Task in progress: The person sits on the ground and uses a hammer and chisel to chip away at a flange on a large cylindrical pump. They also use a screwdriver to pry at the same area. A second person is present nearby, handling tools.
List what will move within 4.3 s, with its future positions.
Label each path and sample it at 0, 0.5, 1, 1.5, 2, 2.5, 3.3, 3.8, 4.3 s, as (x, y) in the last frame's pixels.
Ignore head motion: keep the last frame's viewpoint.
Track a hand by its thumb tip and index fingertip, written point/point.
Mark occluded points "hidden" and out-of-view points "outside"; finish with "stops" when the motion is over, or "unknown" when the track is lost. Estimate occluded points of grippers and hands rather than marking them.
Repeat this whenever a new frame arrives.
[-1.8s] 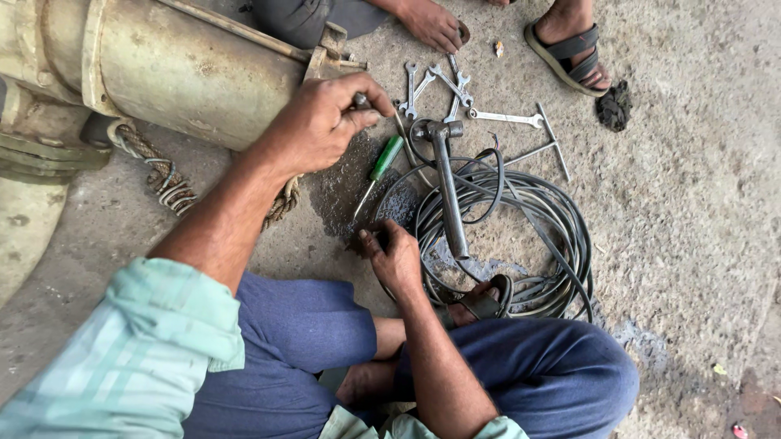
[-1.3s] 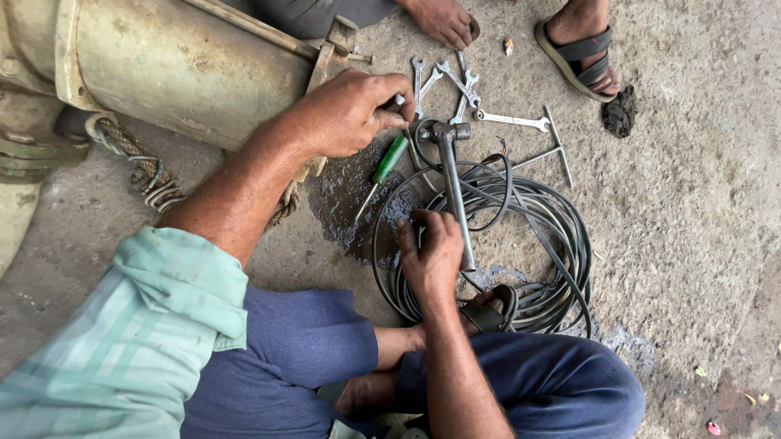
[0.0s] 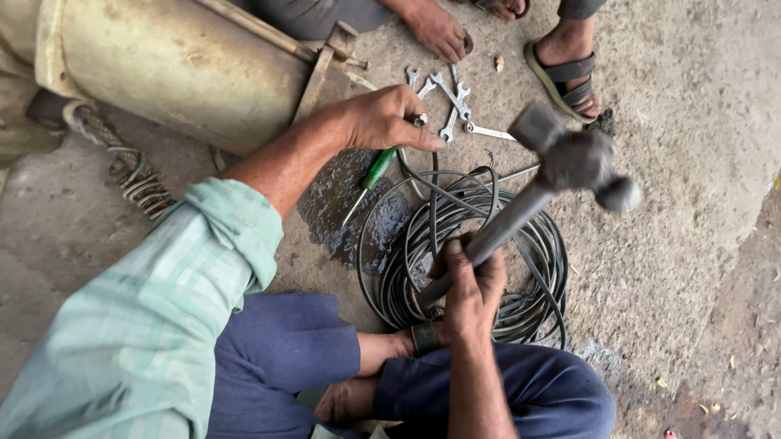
ball-peen hammer with steel handle: (531, 201) (596, 218) (567, 205) (492, 175) (470, 158) (488, 149) (671, 265) (603, 246) (535, 167)
flat dark metal chisel: (415, 119) (420, 133) (410, 121) (407, 120) (410, 116) (413, 112) (406, 99) (405, 119) (405, 117)
left hand: (436, 150)/(393, 141) (421, 165)/(402, 160) (421, 154)/(391, 147) (424, 152)/(391, 145) (443, 139)/(422, 136) (429, 138)/(402, 141) (423, 128)/(393, 130) (415, 144)/(389, 145) (418, 141)/(392, 144)
right hand: (454, 243)/(460, 240) (526, 228)/(537, 238) (520, 222)/(533, 225) (482, 215)/(496, 210) (479, 199)/(495, 191) (479, 197)/(496, 189) (583, 232)/(596, 225) (545, 227)/(561, 257) (531, 211)/(544, 192)

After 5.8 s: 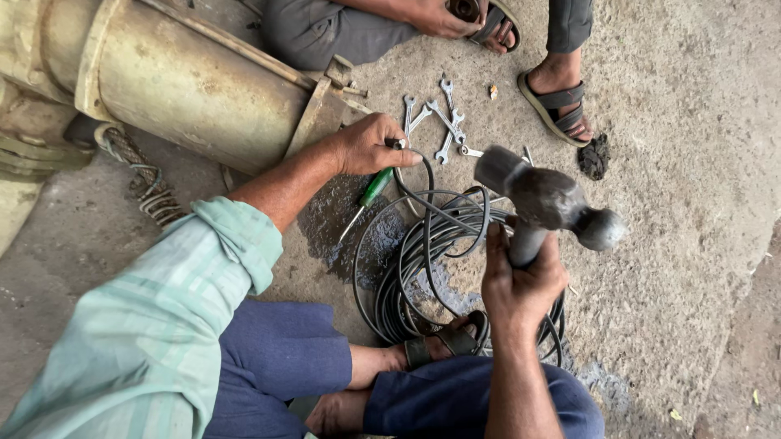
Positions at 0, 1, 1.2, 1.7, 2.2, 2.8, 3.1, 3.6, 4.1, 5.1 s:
ball-peen hammer with steel handle: (533, 226) (510, 207) (540, 222) (568, 221) (566, 177) (503, 166) (467, 154) (508, 127) (724, 134) (547, 117)
flat dark metal chisel: (393, 144) (396, 126) (392, 121) (393, 127) (398, 123) (405, 134) (400, 133) (400, 125) (409, 113) (391, 109)
left hand: (414, 163)/(379, 165) (415, 150)/(396, 152) (417, 143)/(387, 148) (415, 147)/(382, 151) (421, 142)/(388, 151) (423, 154)/(393, 160) (424, 152)/(397, 158) (422, 146)/(396, 154) (427, 131)/(402, 131) (420, 125)/(400, 116)
right hand: (498, 226)/(513, 217) (484, 238)/(494, 231) (492, 229)/(504, 225) (510, 222)/(534, 217) (500, 185)/(531, 174) (473, 191)/(497, 186) (480, 194)/(493, 183) (518, 169)/(524, 160) (611, 131)/(623, 126) (514, 179)/(535, 154)

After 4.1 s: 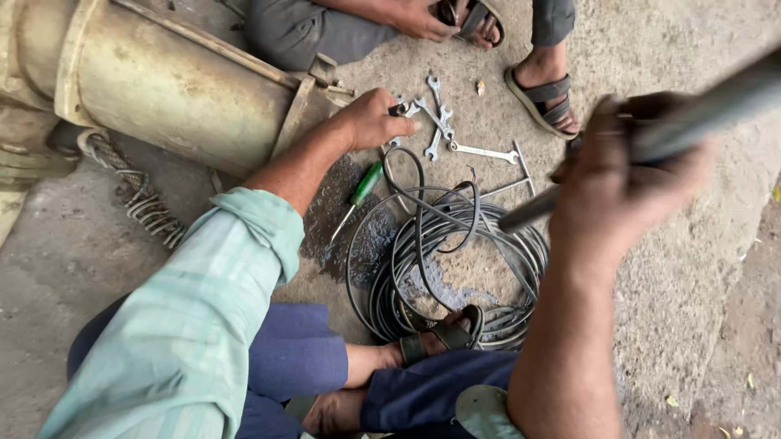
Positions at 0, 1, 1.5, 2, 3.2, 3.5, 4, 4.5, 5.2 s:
ball-peen hammer with steel handle: (696, 122) (531, 111) (538, 131) (521, 67) (538, 66) (458, 74) (455, 58) (466, 52) (494, 57)
flat dark metal chisel: (397, 111) (379, 108) (380, 98) (377, 109) (365, 111) (369, 113) (362, 102) (361, 109) (363, 102)
left hand: (415, 129)/(391, 130) (408, 123)/(388, 114) (409, 114)/(387, 121) (415, 112)/(394, 118) (412, 102)/(390, 103) (415, 106)/(391, 111) (404, 93)/(388, 104) (407, 93)/(384, 108) (408, 81)/(381, 107)
right hand: (591, 122)/(602, 117) (501, 173)/(520, 147) (504, 174)/(524, 161) (483, 115)/(507, 88) (503, 96)/(525, 64) (464, 111)/(481, 91) (477, 93)/(489, 68) (472, 92)/(481, 59) (477, 88)/(495, 50)

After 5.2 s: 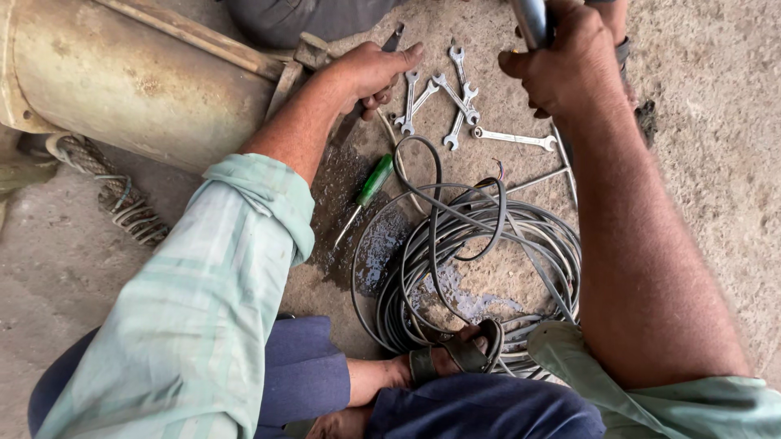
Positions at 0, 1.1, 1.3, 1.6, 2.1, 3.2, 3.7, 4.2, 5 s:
ball-peen hammer with steel handle: (532, 19) (495, 36) (563, 126) (484, 36) (506, 46) (516, 61) (478, 186) (466, 187) (466, 187)
flat dark metal chisel: (370, 80) (374, 89) (369, 86) (370, 87) (371, 88) (366, 87) (366, 69) (368, 96) (310, 145)
left hand: (422, 53)/(391, 86) (423, 80)/(402, 95) (419, 72)/(403, 86) (417, 77)/(401, 86) (413, 81)/(398, 92) (410, 82)/(395, 88) (412, 44)/(385, 61) (409, 51)/(383, 68) (348, 169)/(316, 175)
right hand: (508, 61)/(534, 10) (497, 76)/(502, 20) (517, 39)/(523, 21) (490, 80)/(493, 26) (490, 77)/(500, 25) (483, 95)/(499, 36) (423, 165)/(452, 146) (324, 167)/(336, 151) (338, 192)/(369, 157)

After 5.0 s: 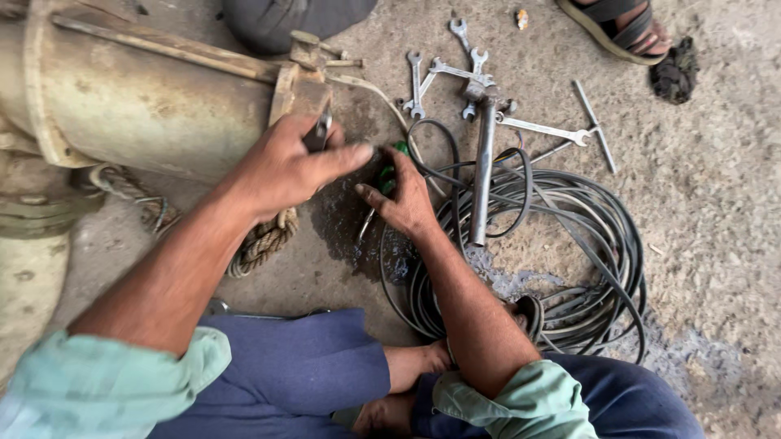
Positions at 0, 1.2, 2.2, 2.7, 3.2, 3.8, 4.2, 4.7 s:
ball-peen hammer with steel handle: (483, 156) (483, 156) (475, 172) (563, 285) (454, 307) (450, 297) (494, 230) (524, 194)
flat dark metal chisel: (316, 137) (240, 242) (370, 230) (379, 216) (381, 206) (381, 208) (377, 112) (371, 114)
left hand: (357, 154)/(327, 166) (285, 236)/(274, 262) (393, 250)/(363, 230) (409, 239)/(373, 219) (413, 209)/(381, 211) (412, 208)/(378, 210) (417, 116)/(387, 144) (416, 124)/(383, 147)
right hand: (356, 183)/(383, 144) (364, 121)/(376, 135) (451, 218)/(470, 204) (480, 298)/(504, 266) (460, 280)/(458, 255) (461, 267)/(460, 245) (492, 223)/(499, 208) (496, 182)/(508, 174)

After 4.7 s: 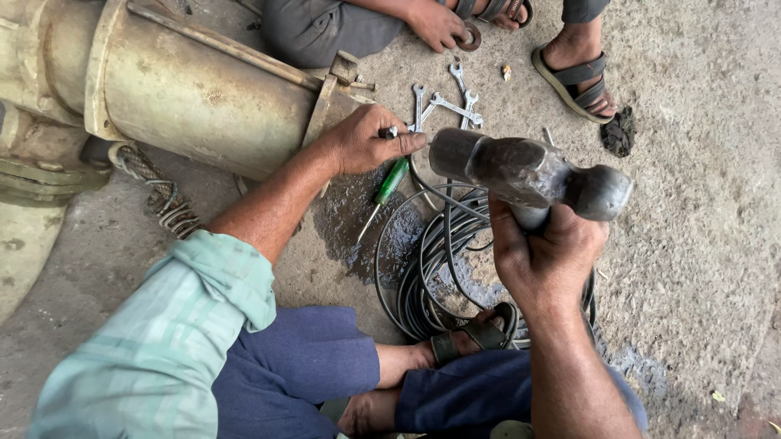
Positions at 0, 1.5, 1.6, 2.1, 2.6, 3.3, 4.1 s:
ball-peen hammer with steel handle: (527, 195) (506, 125) (499, 122) (485, 93) (498, 100) (472, 208) (465, 215)
flat dark metal chisel: (386, 133) (402, 116) (408, 109) (402, 100) (408, 125) (256, 76) (233, 93)
left hand: (423, 146)/(391, 163) (435, 132)/(415, 135) (441, 125)/(431, 114) (433, 110)/(415, 116) (427, 133)/(403, 125) (322, 93)/(286, 95) (287, 102)/(264, 112)
right hand: (495, 194)/(506, 187) (492, 144)/(505, 138) (483, 137)/(492, 128) (502, 117)/(509, 91) (508, 114)/(513, 100) (408, 173)/(419, 167) (349, 168)/(355, 155)

